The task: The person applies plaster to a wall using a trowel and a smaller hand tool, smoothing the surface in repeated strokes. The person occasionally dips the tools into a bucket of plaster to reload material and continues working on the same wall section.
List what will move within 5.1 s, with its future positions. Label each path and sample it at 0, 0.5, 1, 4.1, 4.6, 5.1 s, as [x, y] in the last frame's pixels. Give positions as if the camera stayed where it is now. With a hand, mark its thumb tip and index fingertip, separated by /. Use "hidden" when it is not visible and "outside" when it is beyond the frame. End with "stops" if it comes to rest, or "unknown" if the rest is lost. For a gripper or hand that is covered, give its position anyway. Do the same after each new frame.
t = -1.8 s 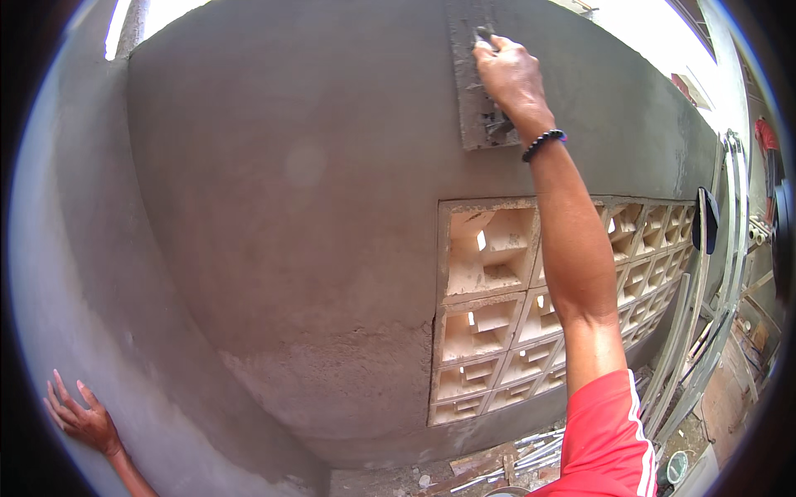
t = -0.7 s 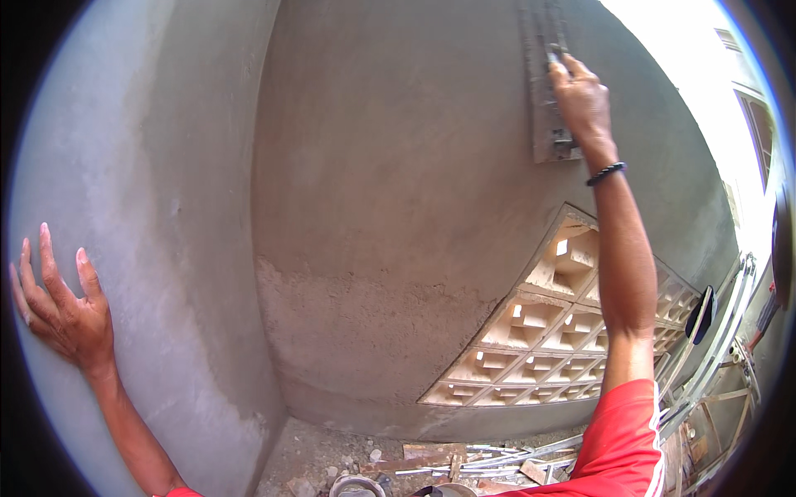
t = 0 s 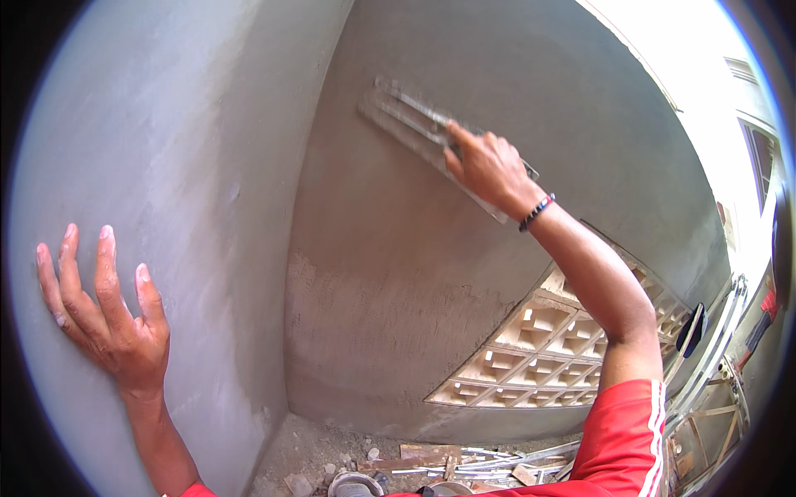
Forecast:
long plastering trowel: [445, 143] [474, 81] [660, 189] [649, 223] [637, 217] [616, 220]
right hand: [459, 152]/[460, 125] [484, 76]/[493, 59] [667, 176]/[664, 180] [655, 226]/[658, 224] [645, 224]/[652, 218] [623, 234]/[631, 218]

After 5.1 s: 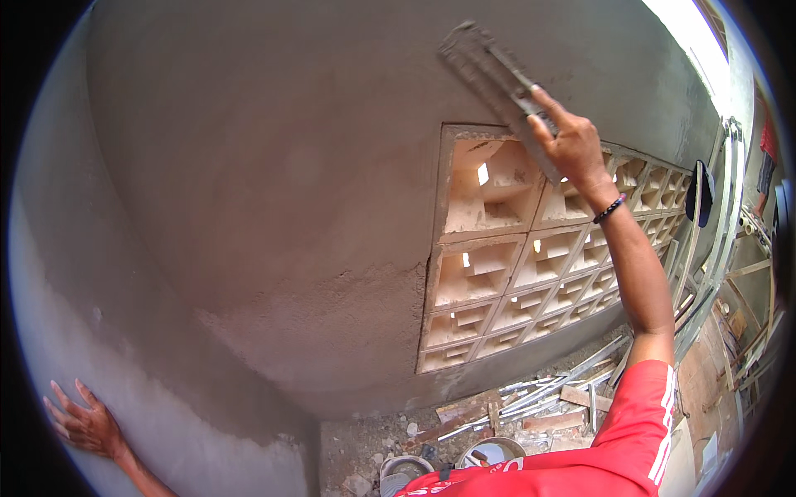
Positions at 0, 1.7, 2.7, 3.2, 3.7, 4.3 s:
long plastering trowel: [512, 97] [421, 121] [515, 137] [575, 121] [525, 128] [632, 92]
left hand: [68, 382]/[49, 378] [78, 373]/[55, 371] [435, 151]/[443, 89] [474, 119]/[449, 50] [470, 124]/[443, 52] [464, 97]/[436, 31]
right hand: [531, 113]/[537, 86] [445, 144]/[443, 102] [540, 158]/[551, 135] [582, 145]/[595, 115] [546, 150]/[556, 118] [637, 87]/[640, 86]

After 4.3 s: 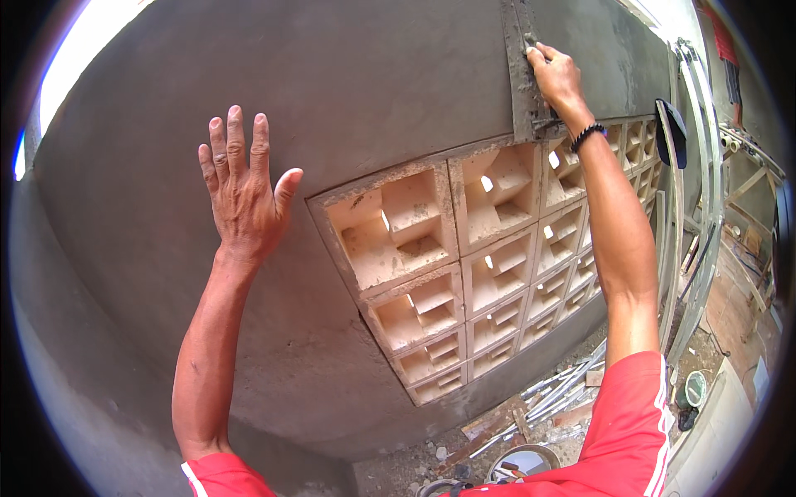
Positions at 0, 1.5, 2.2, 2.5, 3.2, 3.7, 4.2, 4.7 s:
long plastering trowel: [526, 60] [518, 28] [206, 208] [208, 125] [309, 29] [258, 42] [180, 167] [509, 49]
left hand: [302, 173]/[261, 115] [285, 242]/[233, 194] [326, 367]/[289, 331] [245, 411]/[212, 386] [206, 377]/[169, 356] [266, 288]/[220, 258] unknown
right hand: [527, 51]/[535, 48] [517, 15]/[525, 14] [212, 212]/[210, 187] [204, 125]/[212, 91] [297, 31]/[323, 9] [242, 39]/[275, 15] [183, 165]/[191, 129] [512, 29]/[514, 45]

